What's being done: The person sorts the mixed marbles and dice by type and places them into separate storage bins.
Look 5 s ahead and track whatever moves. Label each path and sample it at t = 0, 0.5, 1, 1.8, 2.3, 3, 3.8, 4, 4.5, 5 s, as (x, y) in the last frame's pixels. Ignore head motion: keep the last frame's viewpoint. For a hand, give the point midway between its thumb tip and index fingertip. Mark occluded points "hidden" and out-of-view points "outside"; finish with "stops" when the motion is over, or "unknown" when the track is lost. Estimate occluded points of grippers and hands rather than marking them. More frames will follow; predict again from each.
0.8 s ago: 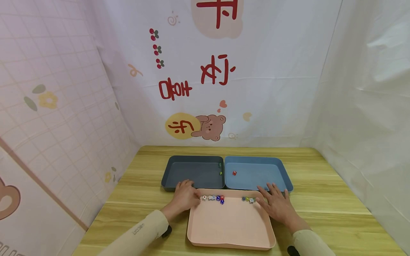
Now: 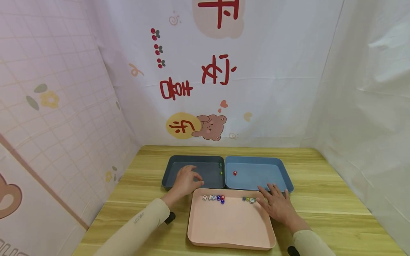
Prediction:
dark green glass marble: (202, 181) (201, 163) (200, 162) (196, 163) (216, 163) stops
left hand: (202, 184) (201, 164) (200, 163) (196, 163) (193, 164) (194, 182) (198, 190) (198, 191) (199, 191) (204, 197)

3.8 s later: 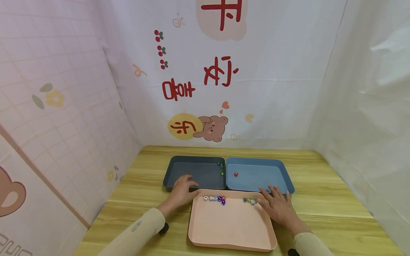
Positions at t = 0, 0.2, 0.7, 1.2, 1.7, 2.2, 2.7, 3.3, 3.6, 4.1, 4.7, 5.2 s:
white die: (206, 198) (206, 198) (206, 198) (206, 198) (206, 199) (207, 199) (211, 192) (224, 171) (234, 166) (240, 166) (243, 177) (243, 177)
left hand: (199, 190) (199, 191) (200, 191) (205, 197) (205, 201) (208, 203) (211, 195) (226, 175) (236, 169) (241, 169) (236, 167) (225, 168)

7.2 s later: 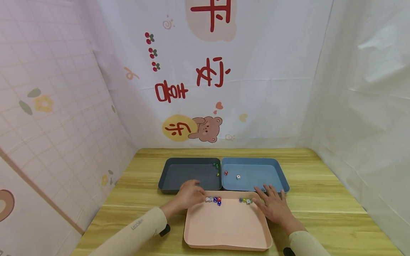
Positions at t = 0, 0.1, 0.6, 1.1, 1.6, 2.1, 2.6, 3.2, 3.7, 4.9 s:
white die: (208, 199) (208, 199) (208, 199) (207, 201) (208, 197) (209, 194) (214, 180) (224, 165) (229, 165) (236, 169)
left hand: (205, 199) (205, 200) (206, 204) (208, 203) (207, 200) (209, 197) (214, 183) (225, 168) (229, 168) (226, 168)

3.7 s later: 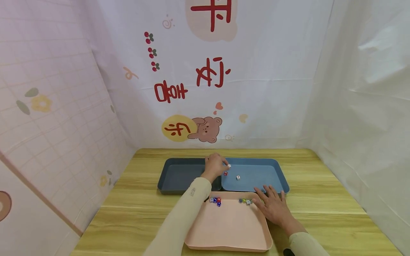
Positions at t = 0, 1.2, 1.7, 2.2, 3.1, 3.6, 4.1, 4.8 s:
white die: (229, 166) (236, 169) stops
left hand: (229, 168) (226, 168) (221, 170) (212, 177) (205, 199) (211, 201) stops

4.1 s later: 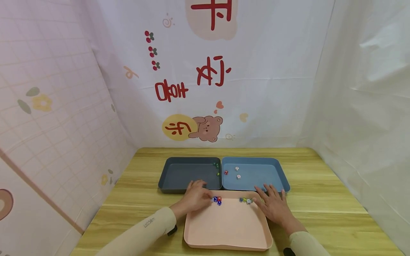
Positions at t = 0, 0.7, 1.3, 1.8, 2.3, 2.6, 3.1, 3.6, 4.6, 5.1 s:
small white die: (212, 200) (211, 200) (210, 199) (211, 200) (210, 202) (210, 202) (209, 202) (213, 190) (234, 166) (232, 173)
left hand: (212, 202) (213, 203) (211, 202) (213, 204) (211, 205) (211, 205) (210, 205) (214, 194) (235, 167) (231, 163)

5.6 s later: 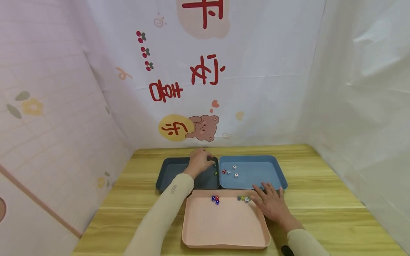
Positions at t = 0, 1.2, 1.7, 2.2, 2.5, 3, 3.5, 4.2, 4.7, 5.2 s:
blue die: (213, 198) (213, 198) (213, 198) (213, 198) (214, 198) (213, 199) (213, 200) (214, 196) (217, 190) (221, 183)
left hand: (214, 161) (208, 192) (211, 195) (214, 200) (216, 201) (214, 202) (214, 203) (214, 200) (218, 194) (221, 187)

